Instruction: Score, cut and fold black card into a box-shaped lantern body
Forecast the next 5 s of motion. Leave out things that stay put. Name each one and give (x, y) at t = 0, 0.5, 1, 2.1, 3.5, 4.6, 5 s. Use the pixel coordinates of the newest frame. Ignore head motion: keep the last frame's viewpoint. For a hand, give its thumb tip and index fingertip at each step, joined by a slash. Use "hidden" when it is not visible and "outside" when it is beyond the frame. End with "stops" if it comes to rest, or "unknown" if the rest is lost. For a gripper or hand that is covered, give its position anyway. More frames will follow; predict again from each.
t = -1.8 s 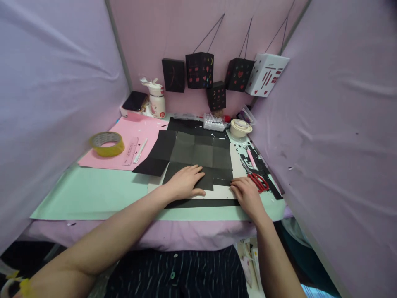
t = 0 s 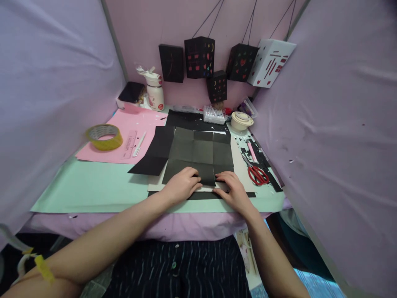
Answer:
left hand: (202, 183)/(201, 182) (201, 184)/(195, 185) (202, 174)/(198, 178) (201, 174)/(195, 178) (200, 173)/(194, 177) (196, 176)/(191, 178) (196, 177)/(189, 180)
right hand: (214, 189)/(215, 179) (215, 186)/(213, 184) (218, 177)/(215, 179) (213, 176)/(215, 179) (209, 177)/(213, 178) stops

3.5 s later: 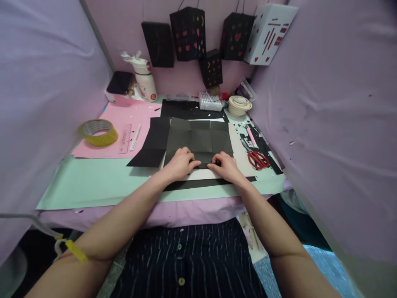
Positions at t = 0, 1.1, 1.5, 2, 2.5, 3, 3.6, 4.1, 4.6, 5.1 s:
left hand: (199, 162)/(193, 166) (195, 165)/(190, 168) (195, 166)/(189, 169) (199, 168)/(195, 164) (198, 163)/(193, 167) (198, 164)/(193, 163) (197, 166)/(200, 164) (203, 182)/(204, 168) (204, 184)/(203, 170) (203, 184)/(199, 170)
right hand: (208, 165)/(213, 165) (207, 163)/(212, 167) (207, 164)/(212, 167) (208, 164)/(211, 168) (208, 164)/(212, 168) (208, 164)/(213, 164) (209, 165)/(209, 162) (207, 174)/(201, 169) (207, 178)/(201, 170) (208, 180)/(207, 172)

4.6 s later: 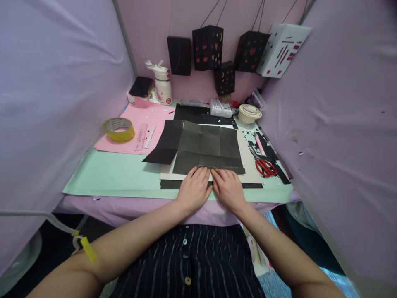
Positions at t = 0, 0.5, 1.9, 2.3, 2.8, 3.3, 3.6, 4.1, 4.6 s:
creased black card sheet: (198, 147) (202, 148) (206, 149) stops
right hand: (215, 180)/(209, 171) (216, 182)/(216, 174) (224, 185)/(222, 179) (224, 185)/(222, 178) (216, 181)/(212, 177) (216, 183)/(212, 178) (215, 185)/(210, 176) (215, 185)/(212, 177) (217, 187)/(216, 180)

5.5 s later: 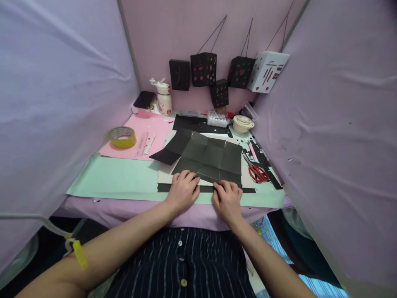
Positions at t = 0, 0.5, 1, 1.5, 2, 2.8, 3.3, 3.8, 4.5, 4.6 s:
left hand: (199, 184)/(201, 180) (198, 184)/(201, 180) (197, 184)/(200, 177) (197, 190)/(198, 181) (189, 185)/(190, 172) (190, 179)/(189, 181) (191, 168)/(188, 171) stops
right hand: (215, 191)/(214, 185) (218, 190)/(216, 185) (219, 190)/(218, 183) (207, 184)/(203, 175) (203, 183)/(200, 172) (204, 179)/(202, 180) (204, 169)/(207, 174) (203, 169)/(207, 173) stops

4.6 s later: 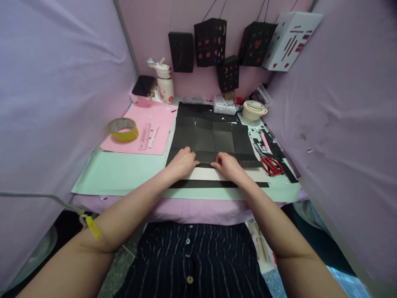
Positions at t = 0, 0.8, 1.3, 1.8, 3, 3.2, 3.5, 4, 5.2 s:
pink craft knife: (265, 142) (265, 142) (265, 142) (265, 142) (265, 142) (265, 142) (265, 142) (265, 142) (269, 133)
left hand: (198, 161)/(193, 163) (199, 172)/(206, 171) (200, 177)/(205, 172) (196, 179)/(203, 172) (197, 178)/(202, 170) (197, 178)/(202, 171) (197, 178)/(202, 169) (246, 190)/(242, 165) (244, 183)/(243, 165)
right hand: (213, 164)/(216, 164) (215, 173)/(209, 170) (215, 176)/(209, 170) (211, 176)/(205, 170) (214, 177)/(207, 169) (214, 178)/(207, 169) (221, 177)/(212, 166) (240, 178)/(239, 165) (272, 131)/(271, 138)

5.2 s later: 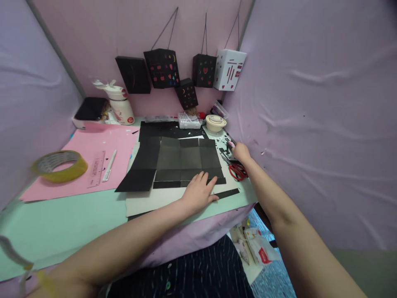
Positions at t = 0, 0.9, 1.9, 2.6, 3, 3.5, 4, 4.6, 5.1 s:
creased black card sheet: (175, 164) (176, 163) (180, 162) (181, 167) (181, 166) (182, 166) (183, 166) (184, 166) (181, 168)
pink craft knife: (231, 144) (239, 194) (236, 198) (240, 199) (235, 199) (229, 200) (226, 201) (227, 203) (250, 179)
left hand: (218, 198)/(214, 179) (219, 206)/(219, 185) (220, 210)/(220, 186) (217, 218)/(224, 188) unknown
right hand: (233, 143)/(234, 148) (247, 198)/(241, 194) (244, 204)/(235, 197) (249, 204)/(240, 198) (244, 206)/(235, 198) (236, 207)/(227, 198) (233, 208)/(224, 199) (236, 212)/(226, 203) (240, 189)/(243, 188)

